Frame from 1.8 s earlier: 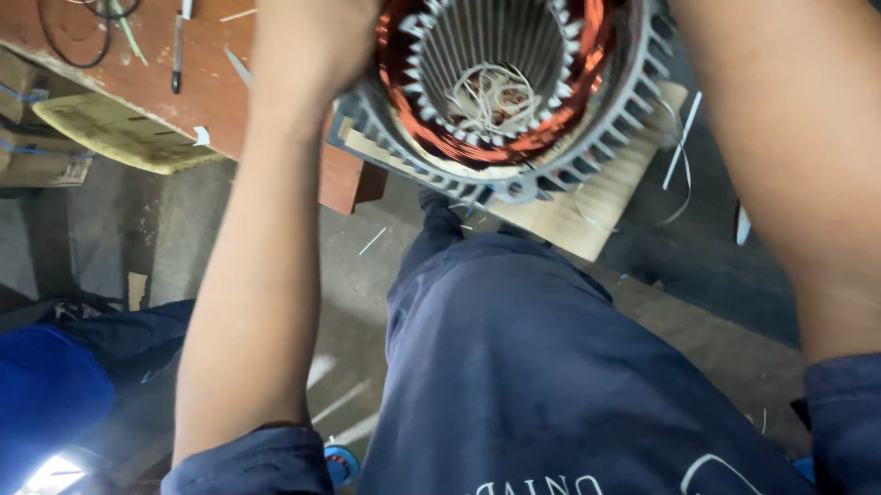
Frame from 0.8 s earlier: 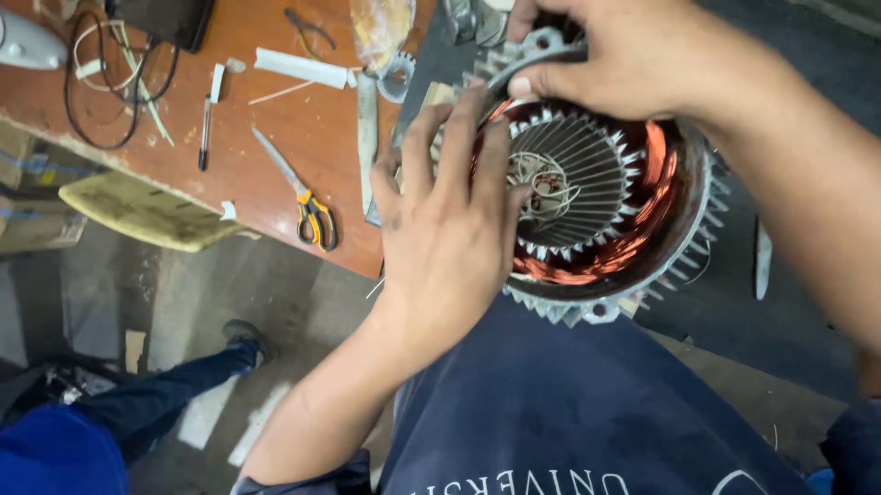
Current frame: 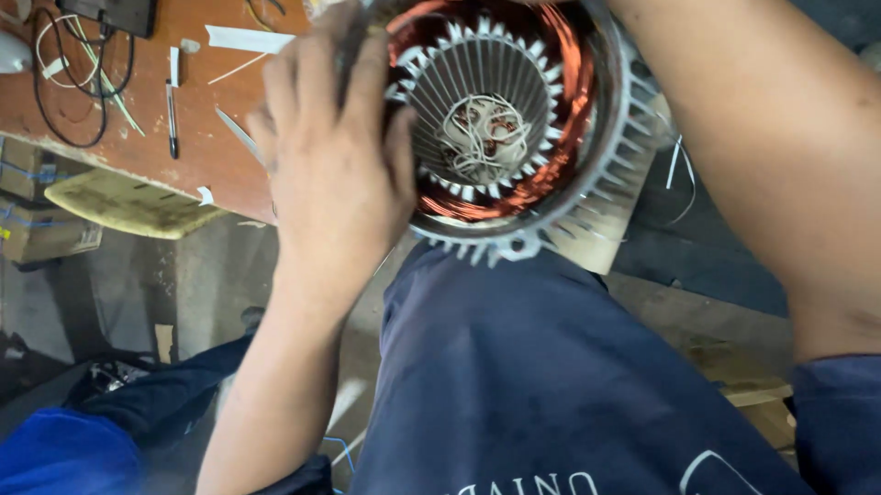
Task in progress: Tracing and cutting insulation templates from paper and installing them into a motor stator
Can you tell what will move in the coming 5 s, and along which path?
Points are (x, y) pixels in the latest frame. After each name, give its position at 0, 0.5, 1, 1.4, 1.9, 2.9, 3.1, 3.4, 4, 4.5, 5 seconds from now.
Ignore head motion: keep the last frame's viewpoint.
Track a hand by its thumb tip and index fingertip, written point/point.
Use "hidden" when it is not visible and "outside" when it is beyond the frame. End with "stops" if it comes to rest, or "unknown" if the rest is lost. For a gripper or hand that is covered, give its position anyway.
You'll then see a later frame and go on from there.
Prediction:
motor stator with copper windings: (496, 117) (473, 102) (514, 89) (530, 94) (542, 93) (540, 90) (543, 89) (532, 73) (513, 71) (527, 130) (450, 81)
left hand: (414, 120)/(377, 29) (408, 115)/(363, 65) (363, 98)/(366, 82) (409, 101)/(372, 80) (355, 91)/(370, 32) (390, 76)/(395, 57) (398, 83)/(404, 57) (431, 100)/(424, 65) (320, 124)/(319, 69) (327, 198)/(329, 180) (355, 189)/(349, 175)

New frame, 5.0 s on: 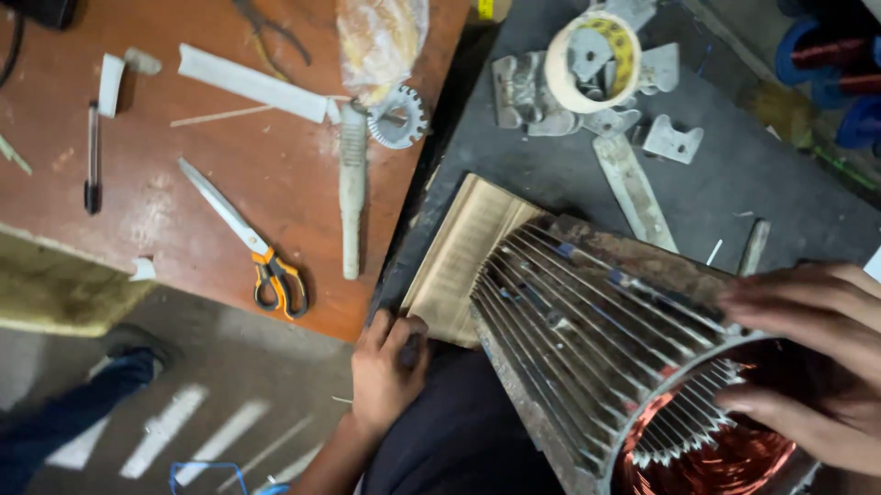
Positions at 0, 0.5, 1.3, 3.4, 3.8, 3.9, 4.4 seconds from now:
motor stator with copper windings: (654, 371) (635, 353) (584, 254) stops
small rounded paper template: hidden hidden hidden outside outside outside (10, 424)
long white insulation paper strip: (874, 264) (874, 264) hidden hidden outside outside outside
left hand: (422, 343)/(422, 333) (562, 468)/(552, 415) (725, 418)/(743, 402) outside outside outside (34, 398)/(48, 405)
right hand: (722, 402)/(732, 303) (675, 356)/(689, 303) (643, 323)/(672, 266) unknown

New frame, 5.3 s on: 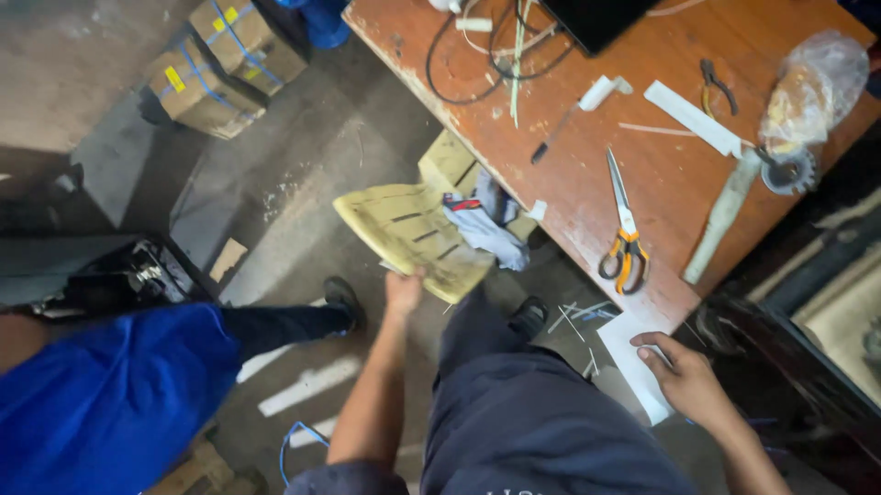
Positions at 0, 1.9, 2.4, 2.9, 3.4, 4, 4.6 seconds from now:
small rounded paper template: (394, 268) hidden hidden hidden (271, 295) (297, 202) (479, 162)
long white insulation paper strip: (639, 360) hidden (633, 314) (570, 341) (509, 367) (517, 322) (503, 352)
yellow plastic chair: (420, 234) (415, 181) stops
white shirt with colored trim: (485, 223) hidden (439, 282) (405, 183) (364, 286) (374, 269) (403, 251)

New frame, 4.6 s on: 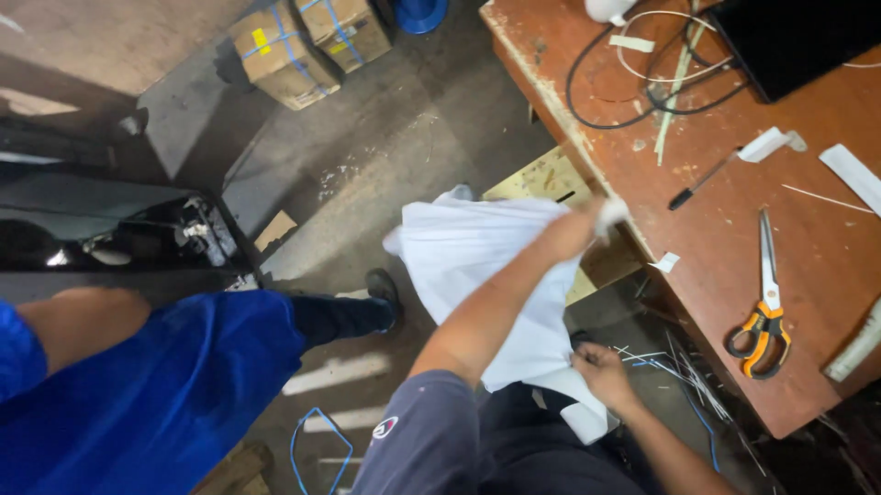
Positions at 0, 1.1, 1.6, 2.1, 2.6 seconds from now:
small rounded paper template: (611, 213) (548, 199) (393, 198) (333, 201) hidden
long white insulation paper strip: (588, 417) (584, 435) (575, 372) (607, 421) (708, 391)
yellow plastic chair: (537, 220) (537, 220) (537, 220) (537, 220) (558, 252)
white shirt with colored trim: (489, 282) (473, 294) (467, 298) (482, 295) (477, 296)
left hand: (599, 238)/(601, 204) (517, 218)/(523, 204) (417, 221)/(391, 211) (355, 208)/(338, 209) (471, 337)/(448, 327)
right hand: (571, 358)/(570, 362) (504, 431)/(513, 430) (522, 317)/(532, 303) (586, 388)/(586, 373) (728, 379)/(715, 373)

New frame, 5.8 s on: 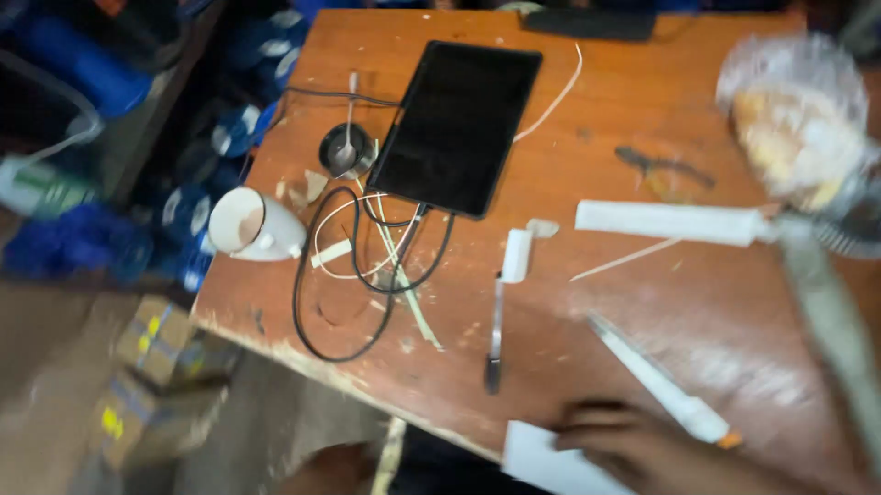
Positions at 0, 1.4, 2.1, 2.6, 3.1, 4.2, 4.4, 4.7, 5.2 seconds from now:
small rounded paper template: hidden hidden hidden (397, 451) (393, 356) (442, 397) (441, 400) (436, 403) (439, 386)
long white insulation paper strip: (557, 465) (590, 433) stops
ballpoint pen: (496, 334) (496, 334) (496, 334) (472, 285) (531, 415) (563, 418) (513, 493) outside (499, 450)
orange and black scissors: (695, 417) (717, 347) (722, 340) (751, 344) stops
left hand: (410, 472)/(402, 457) (548, 435)/(556, 421) (544, 427)/(560, 401) (393, 476)/(407, 424) (387, 362)/(385, 350) (431, 423)/(443, 397) (431, 444)/(441, 401) (438, 448)/(432, 392) (442, 453)/(440, 397)
right hand: (578, 455)/(551, 448) (711, 371)/(709, 346) (733, 360)/(715, 349) (475, 321)/(492, 311) (571, 429)/(559, 416) (551, 429)/(537, 414) outside/(485, 471) outside (466, 445)/(462, 419)

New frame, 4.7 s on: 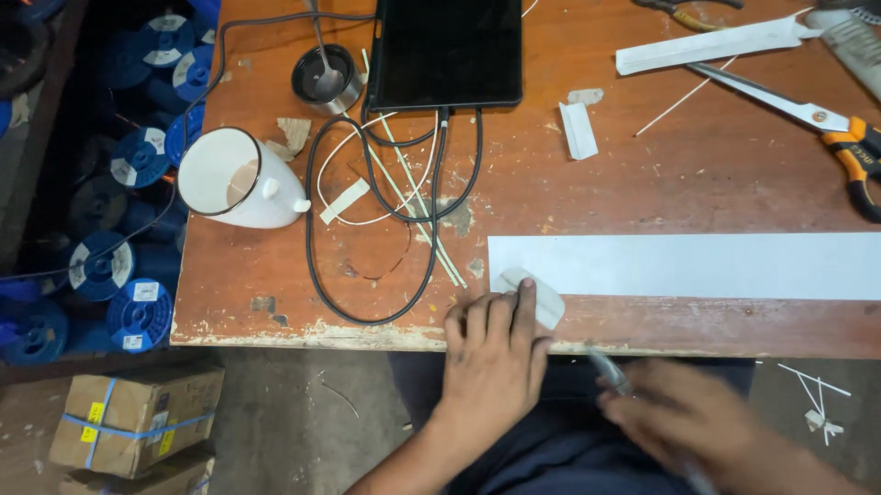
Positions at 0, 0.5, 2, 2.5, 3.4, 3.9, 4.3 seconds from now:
small rounded paper template: (534, 296) (535, 273) (528, 266) (521, 271) stops
ballpoint pen: (650, 419) (636, 309) (581, 265) (582, 273) (581, 267) stops
left hand: (552, 346)/(528, 283) (563, 346)/(542, 283) (524, 337)/(524, 303) (562, 353)/(534, 293) (563, 351)/(536, 291) stops
right hand: (634, 417)/(610, 398) (601, 314)/(583, 289) (550, 277)/(525, 271) (549, 276)/(527, 276) (543, 278)/(525, 273) stops

